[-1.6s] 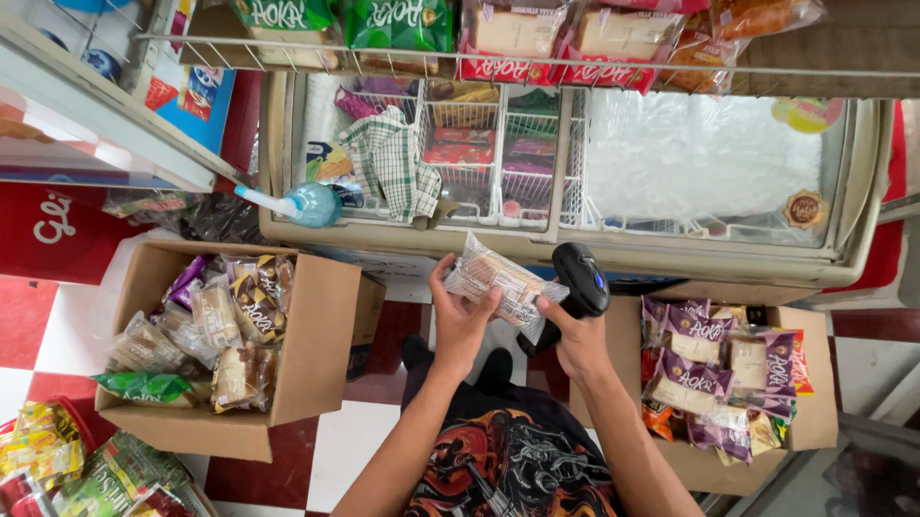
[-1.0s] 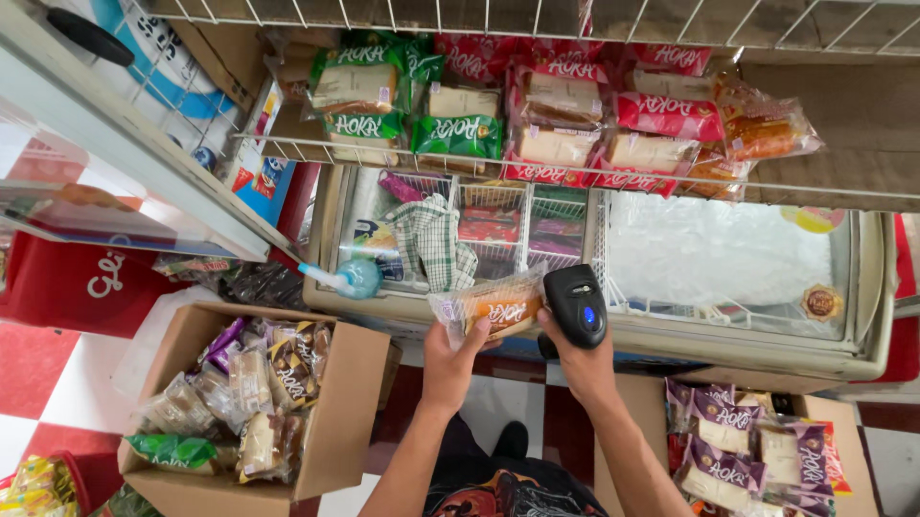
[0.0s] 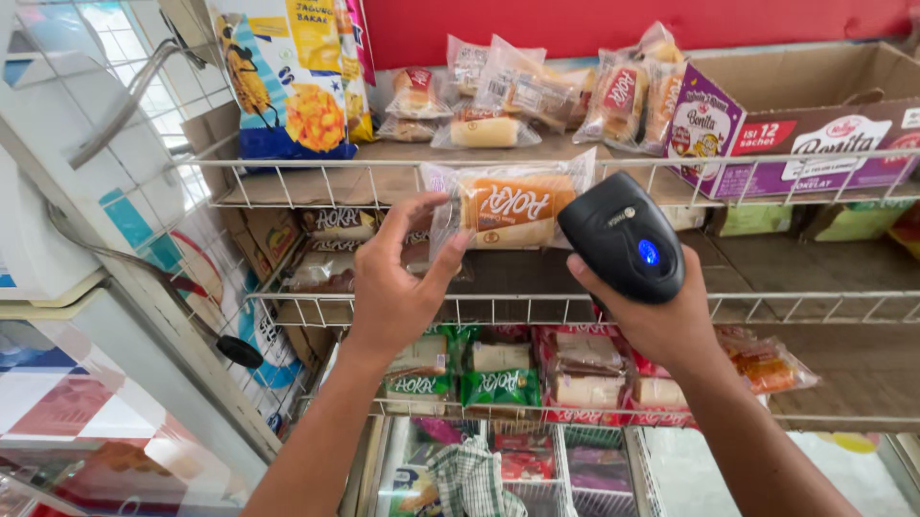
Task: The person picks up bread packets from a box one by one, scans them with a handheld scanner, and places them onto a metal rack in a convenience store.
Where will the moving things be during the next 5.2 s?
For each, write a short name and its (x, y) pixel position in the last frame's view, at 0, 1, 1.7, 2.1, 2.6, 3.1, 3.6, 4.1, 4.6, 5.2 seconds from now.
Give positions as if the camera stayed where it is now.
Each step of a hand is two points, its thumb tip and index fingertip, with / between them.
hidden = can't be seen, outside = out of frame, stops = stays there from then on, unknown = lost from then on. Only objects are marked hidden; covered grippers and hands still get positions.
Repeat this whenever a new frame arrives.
black handheld barcode scanner: (622, 238) (556, 139) (521, 156) (409, 453) outside outside outside outside outside outside
orange-label Aoka bread packet: (510, 205) (483, 151) (488, 126) stops
left hand: (461, 238)/(442, 201) (474, 161)/(456, 171) (463, 175)/(462, 140) (358, 491)/(353, 471) outside outside outside outside outside outside
right hand: (578, 272)/(595, 256) (548, 165)/(530, 157) (519, 206)/(513, 185) (406, 497)/(393, 465) outside outside outside outside outside outside

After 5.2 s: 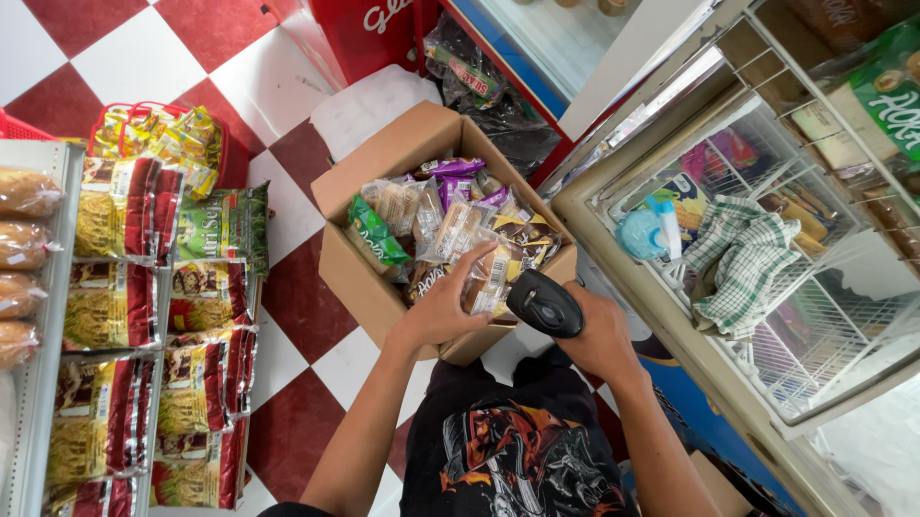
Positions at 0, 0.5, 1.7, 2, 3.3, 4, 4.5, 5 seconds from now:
black handheld barcode scanner: (545, 303) (670, 302) outside outside outside outside (585, 242) (553, 277)
brown and yellow Aoka bread packet: (496, 279) (593, 274) outside outside outside outside hidden hidden
left hand: (486, 321)/(491, 244) (558, 291)/(568, 251) outside outside outside outside (527, 269)/(522, 262) (491, 288)/(482, 265)
right hand: (551, 321)/(559, 304) (636, 319)/(634, 299) outside outside outside outside (565, 257)/(562, 241) (534, 283)/(535, 273)

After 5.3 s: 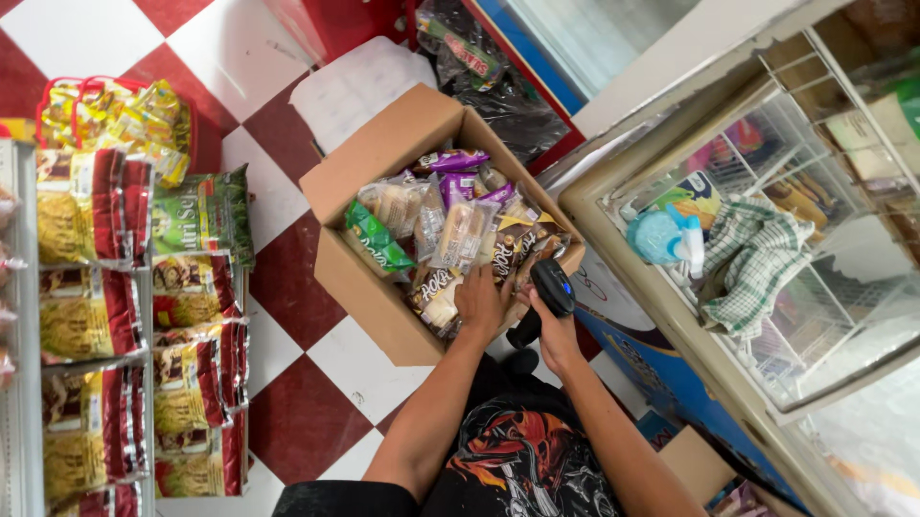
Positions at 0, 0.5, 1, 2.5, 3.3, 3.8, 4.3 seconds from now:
black handheld barcode scanner: (552, 289) (570, 284) (626, 289) (668, 353) (802, 329) outside outside
brown and yellow Aoka bread packet: (513, 251) (518, 259) (555, 303) (613, 283) (704, 293) outside outside
left hand: (512, 284)/(496, 271) (496, 273)/(492, 273) (532, 332)/(514, 287) (601, 333)/(620, 285) (670, 325)/(740, 302) outside outside
right hand: (532, 293)/(530, 281) (548, 295)/(551, 280) (586, 308)/(598, 281) (677, 376)/(684, 349) (765, 333)/(760, 314) outside outside

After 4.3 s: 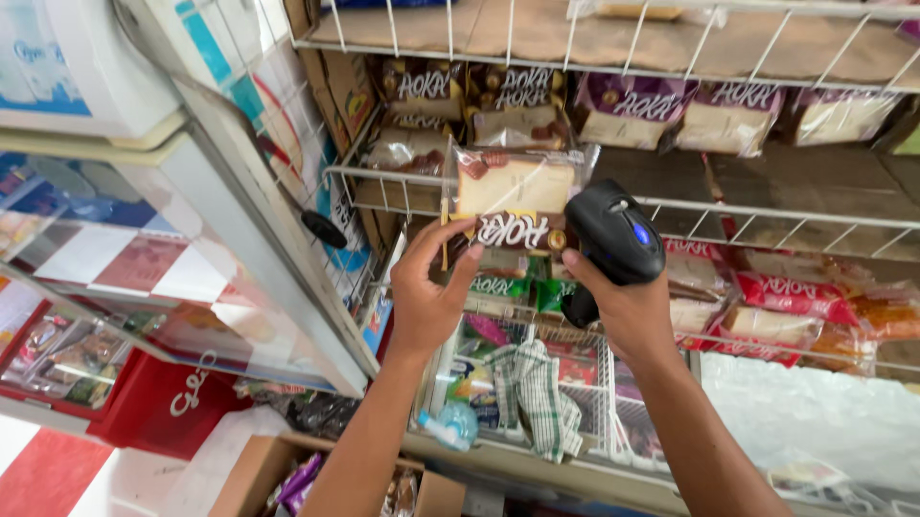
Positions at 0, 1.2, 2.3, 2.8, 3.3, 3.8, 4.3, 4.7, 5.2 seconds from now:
black handheld barcode scanner: (614, 234) (567, 128) (375, 465) (395, 511) (408, 503) (416, 489) (405, 484) (449, 475) (546, 492)
brown and yellow Aoka bread packet: (515, 201) (539, 98) hidden hidden hidden hidden hidden hidden hidden
brown and yellow Aoka bread packet: hidden hidden (372, 479) (372, 479) (388, 467) (374, 482) (333, 515) (373, 498) (456, 477)
left hand: (478, 249)/(468, 220) (482, 132)/(481, 110) outside outside (376, 463)/(344, 448) (339, 478)/(340, 476) outside/(294, 490) (349, 515)/(313, 478) (461, 498)/(436, 467)
right hand: (567, 258)/(583, 224) (550, 160)/(564, 134) (365, 497)/(362, 483) outside outside/(396, 503) (398, 507)/(398, 498) (386, 516)/(392, 505) (426, 506)/(433, 487) outside/(532, 510)

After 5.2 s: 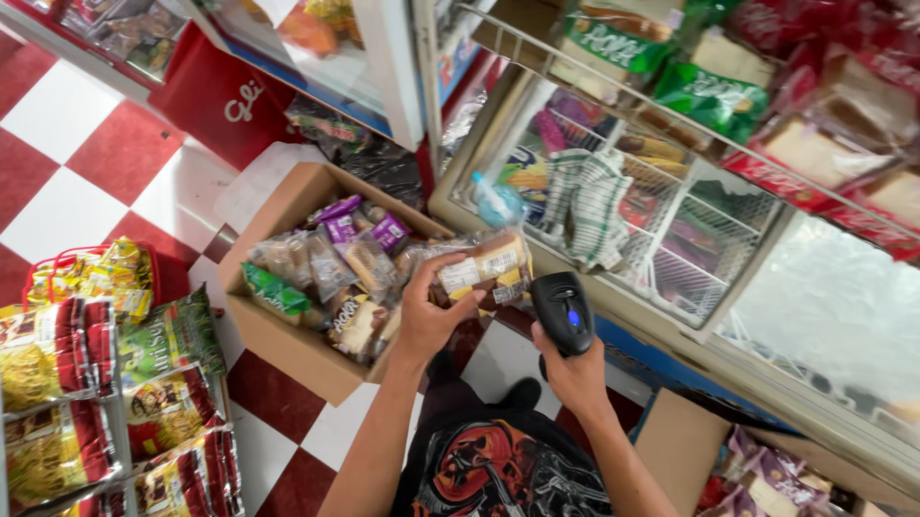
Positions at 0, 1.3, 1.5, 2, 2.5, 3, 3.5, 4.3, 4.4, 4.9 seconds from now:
black handheld barcode scanner: (563, 313) (701, 265) (765, 221) outside outside outside outside (443, 255) (425, 272) (402, 287)
brown and yellow Aoka bread packet: (482, 273) (600, 280) (639, 199) outside outside outside outside stops
left hand: (481, 293)/(463, 258) (603, 341)/(627, 342) (592, 242)/(581, 192) outside outside outside outside (398, 278)/(396, 274) (380, 302)/(377, 299) (379, 317)/(342, 285)
right hand: (538, 329)/(543, 323) (676, 291)/(672, 265) (701, 245)/(708, 212) (837, 0)/outside outside outside outside (431, 281)/(438, 276) (419, 298)/(428, 292) (396, 308)/(407, 301)

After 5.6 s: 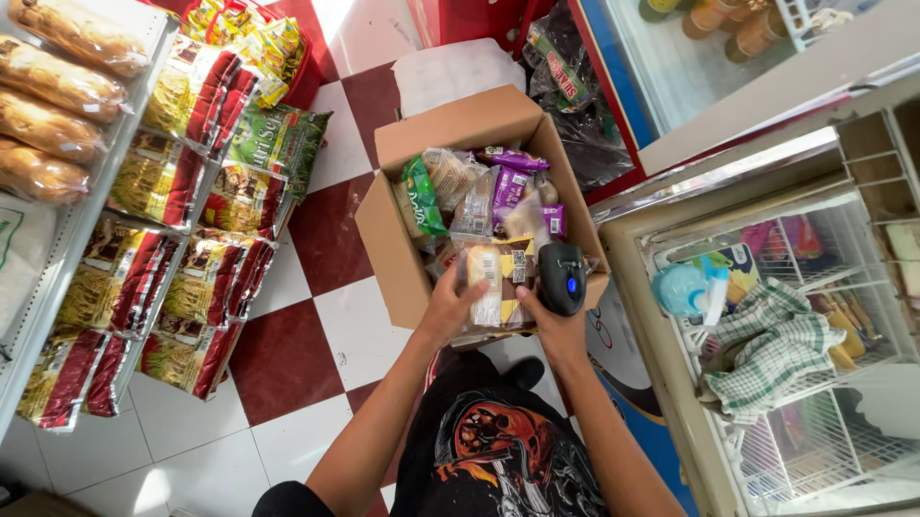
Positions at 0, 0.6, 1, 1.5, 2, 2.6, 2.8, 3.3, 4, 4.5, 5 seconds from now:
black handheld barcode scanner: (561, 279) (609, 320) (600, 369) (613, 396) (646, 347) (754, 429) (787, 442) outside outside outside outside
brown and yellow Aoka bread packet: (496, 284) (554, 329) (573, 350) (593, 379) (585, 348) (691, 393) (765, 432) outside outside outside outside
left hand: (484, 281)/(480, 255) (548, 354)/(539, 290) (551, 375)/(552, 309) (566, 397)/(580, 338) (577, 370)/(569, 302) (660, 375)/(686, 318) (783, 426)/(792, 383) outside outside outside outside
right hand: (523, 291)/(537, 278) (583, 337)/(595, 316) (605, 391)/(617, 368) (616, 418)/(629, 398) (613, 362)/(622, 340) (698, 422)/(711, 395) (760, 443)/(769, 409) outside outside outside outside

